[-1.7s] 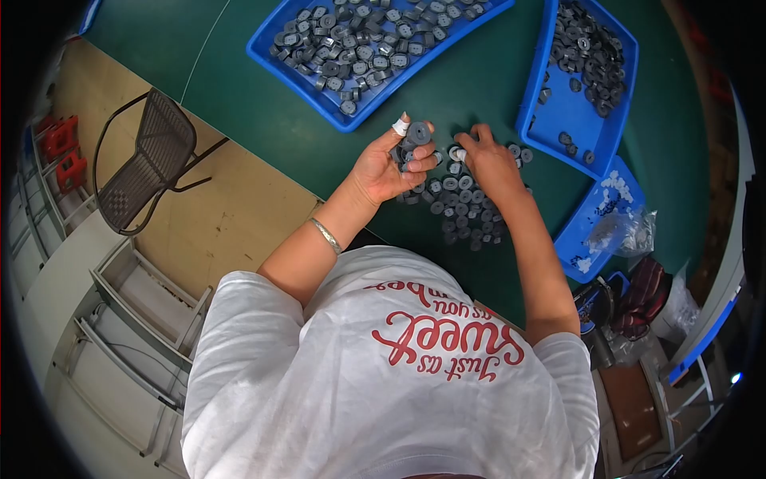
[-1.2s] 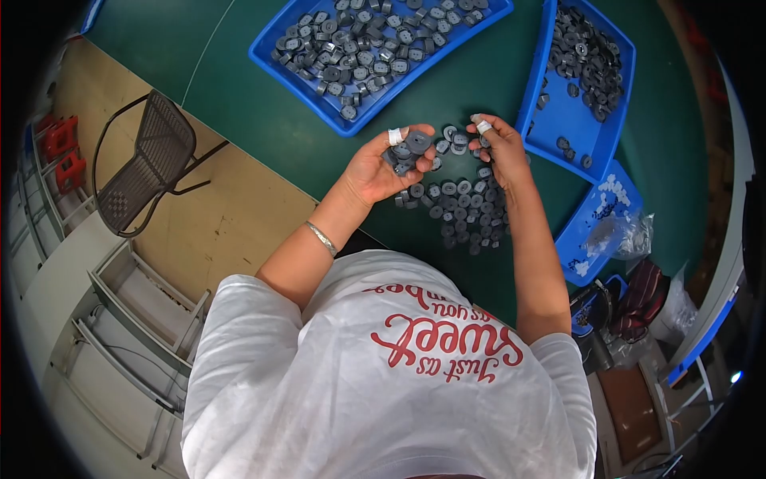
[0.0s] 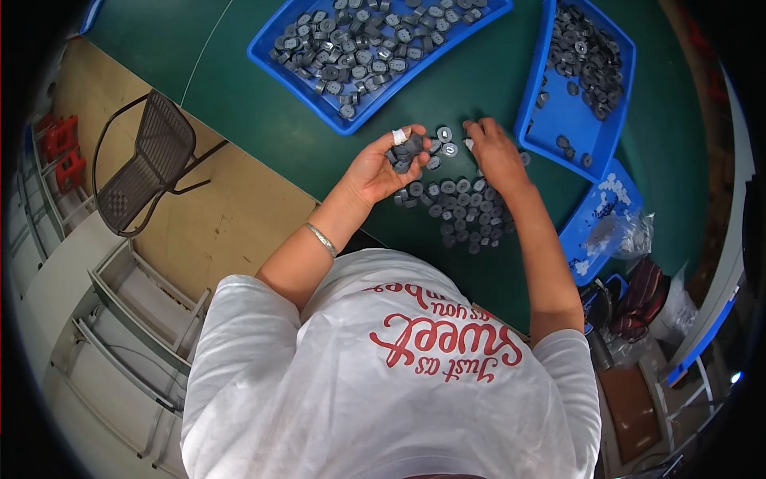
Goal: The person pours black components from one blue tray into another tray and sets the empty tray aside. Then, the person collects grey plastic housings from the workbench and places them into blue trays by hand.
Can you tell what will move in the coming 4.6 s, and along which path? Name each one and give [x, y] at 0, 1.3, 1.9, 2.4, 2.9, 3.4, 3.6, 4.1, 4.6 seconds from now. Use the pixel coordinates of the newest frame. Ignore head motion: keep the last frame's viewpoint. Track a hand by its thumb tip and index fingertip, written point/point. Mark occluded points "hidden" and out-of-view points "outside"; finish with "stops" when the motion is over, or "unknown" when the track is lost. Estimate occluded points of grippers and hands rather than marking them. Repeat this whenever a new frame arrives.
handful of grey plastic housings: [406, 152] [404, 135] [399, 134] [353, 79] hidden hidden hidden hidden hidden
handful of grey plastic housings: [476, 138] [479, 129] [473, 126] [444, 74] hidden hidden hidden hidden hidden
handful of grey plastic housings: hidden hidden hidden [400, 173] [400, 173] [402, 165] [408, 163] [407, 146] [402, 152]
handful of grey plastic housings: hidden hidden hidden [438, 146] [438, 146] [434, 153] [441, 150] [461, 137] [475, 134]
left hand: [403, 131]/[420, 130] [388, 107]/[424, 99] [381, 105]/[418, 98] [318, 47]/[363, 50] [387, 175]/[402, 151] [393, 182]/[424, 170] [400, 186]/[423, 171] [415, 164]/[425, 149] [395, 127]/[410, 138]
right hand: [477, 143]/[468, 124] [491, 124]/[476, 90] [481, 131]/[469, 86] [466, 53]/[440, 34] [446, 148]/[440, 121] [441, 169]/[428, 148] [444, 165]/[436, 144] [453, 146]/[448, 130] [491, 110]/[472, 111]

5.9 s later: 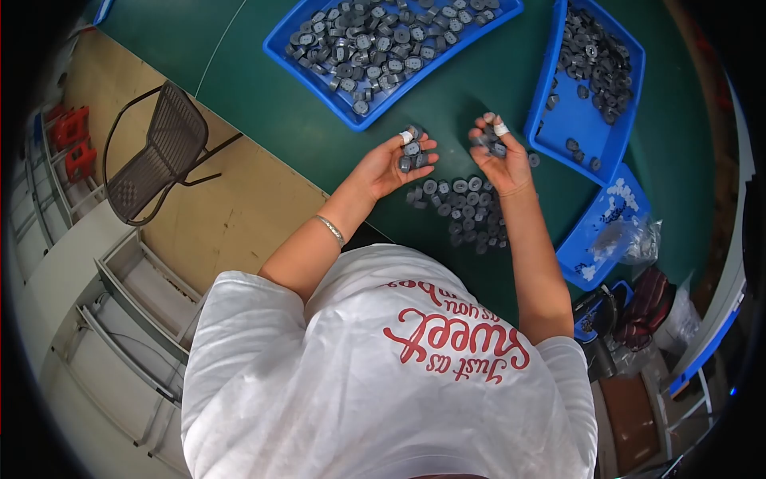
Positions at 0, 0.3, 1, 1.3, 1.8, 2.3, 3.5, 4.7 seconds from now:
handful of grey plastic housings: [413, 151] [418, 161] [427, 160] [436, 163] [423, 153] [422, 130] [368, 77] hidden
handful of grey plastic housings: [492, 140] [504, 178] [489, 182] [483, 176] [482, 144] [480, 125] hidden hidden
left hand: [407, 132]/[424, 136] [419, 140]/[431, 150] [422, 138]/[437, 146] [431, 140]/[446, 149] [420, 130]/[437, 139] [409, 109]/[431, 112] [353, 61]/[377, 57] [490, 179]/[516, 172]
right hand: [500, 120]/[488, 117] [500, 164]/[495, 167] [486, 185]/[482, 179] [469, 176]/[472, 170] [474, 142]/[483, 129] [498, 110]/[476, 96] [495, 34]/[510, 25] [529, 179]/[529, 151]

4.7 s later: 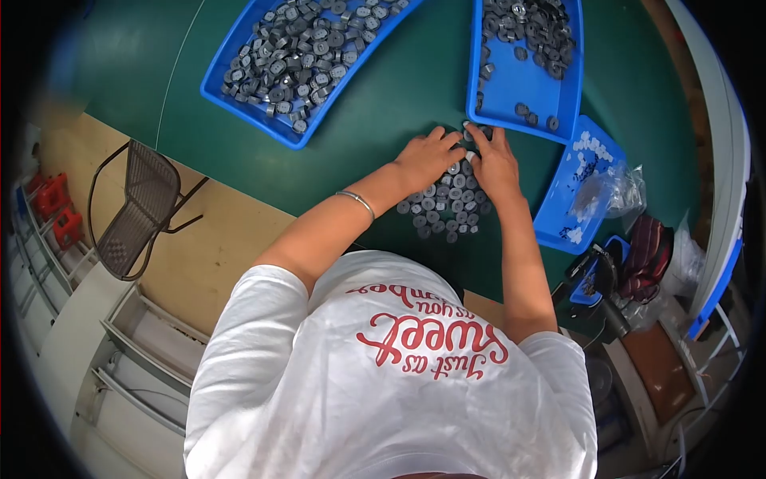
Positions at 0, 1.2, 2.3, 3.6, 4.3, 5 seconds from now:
handful of grey plastic housings: [445, 153] [410, 144] [399, 146] [364, 140] [373, 146] [383, 151]
handful of grey plastic housings: hidden hidden [459, 158] [425, 130] [527, 186] [499, 206]
left hand: [439, 164]/[464, 151] [407, 120]/[433, 116] [399, 123]/[425, 121] [356, 113]/[376, 121] unknown
right hand: [479, 155]/[472, 127] [455, 163]/[459, 142] [464, 149]/[461, 148] [412, 135]/[417, 111] [512, 178]/[511, 172] [497, 196]/[492, 184]

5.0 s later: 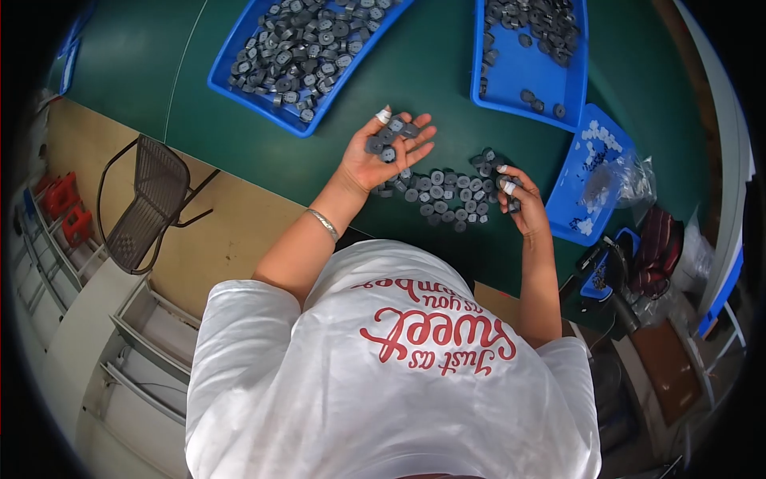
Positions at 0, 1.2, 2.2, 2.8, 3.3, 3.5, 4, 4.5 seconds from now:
handful of grey plastic housings: [389, 137] [352, 115] [277, 83] [268, 81] [270, 79] [268, 75] hidden hidden
handful of grey plastic housings: [507, 193] [426, 124] [352, 63] [332, 56] [333, 53] [332, 46] hidden hidden
left hand: [385, 110]/[405, 117] [345, 89]/[366, 79] [259, 64]/[280, 40] [252, 63]/[271, 36] [254, 63]/[273, 36] [250, 60]/[269, 37] [253, 40]/[252, 29] [382, 198]/[392, 160]
right hand: [505, 182]/[500, 171] [438, 119]/[418, 81] [358, 39]/[335, 24] [336, 36]/[317, 21] [335, 37]/[317, 21] [332, 25]/[315, 14] outside [421, 203]/[423, 173]

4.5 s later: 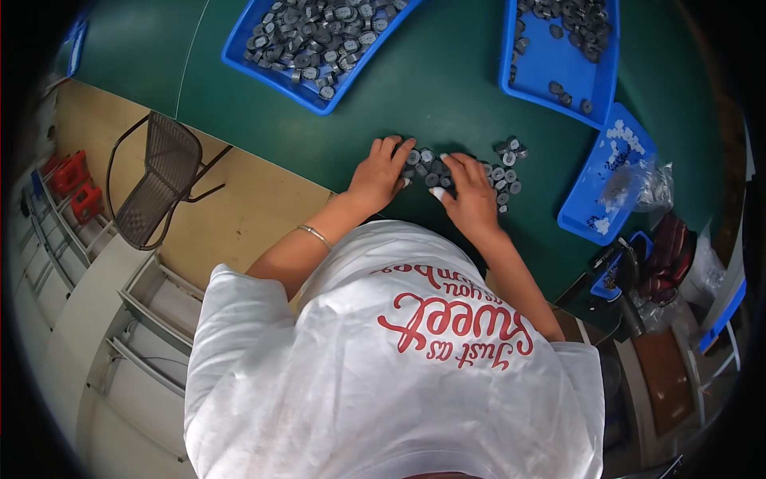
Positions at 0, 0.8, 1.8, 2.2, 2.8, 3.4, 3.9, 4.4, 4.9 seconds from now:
handful of grey plastic housings: [410, 164] [381, 136] [404, 120] [397, 119] [392, 124] [387, 125] [388, 125] stops
handful of grey plastic housings: [445, 174] [446, 125] [425, 139] [447, 145] [457, 151] [462, 145] [487, 154] [469, 157] [473, 142]
left hand: [402, 182]/[415, 143] [379, 121]/[394, 133] [382, 100]/[410, 97] [380, 99]/[406, 94] [380, 105]/[405, 98] [375, 107]/[396, 103] [377, 105]/[396, 103] [382, 106]/[402, 104] unknown
right hand: [442, 189]/[447, 159] [452, 124]/[444, 113] [425, 130]/[410, 123] [445, 137]/[433, 130] [446, 148]/[441, 138] [451, 140]/[448, 135] [476, 143]/[471, 140] [465, 162]/[459, 149] [488, 124]/[467, 123]

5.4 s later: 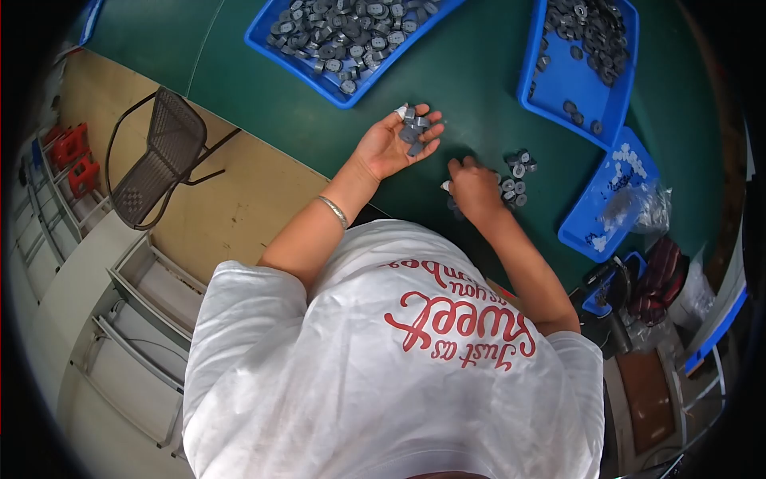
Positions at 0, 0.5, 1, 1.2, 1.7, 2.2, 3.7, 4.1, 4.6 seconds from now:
handful of grey plastic housings: [413, 129] [423, 135] [406, 104] [392, 85] [353, 58] [338, 52] hidden hidden hidden
handful of grey plastic housings: [467, 177] [474, 159] [473, 110] [465, 90] [429, 49] [405, 41] hidden hidden hidden
left hand: [403, 109]/[425, 107] [415, 111]/[438, 112] [395, 81]/[418, 75] [376, 64]/[401, 52] [334, 43]/[353, 25] [319, 37]/[337, 21] [295, 11]/outside [445, 177]/[462, 155] [446, 199]/[459, 189]
right hand: [457, 180]/[458, 173] [472, 152]/[464, 143] [508, 93]/[475, 80] [507, 71]/[468, 54] [452, 39]/[425, 16] [422, 28]/[402, 10] outside [505, 203]/[512, 186] [486, 193]/[489, 168]

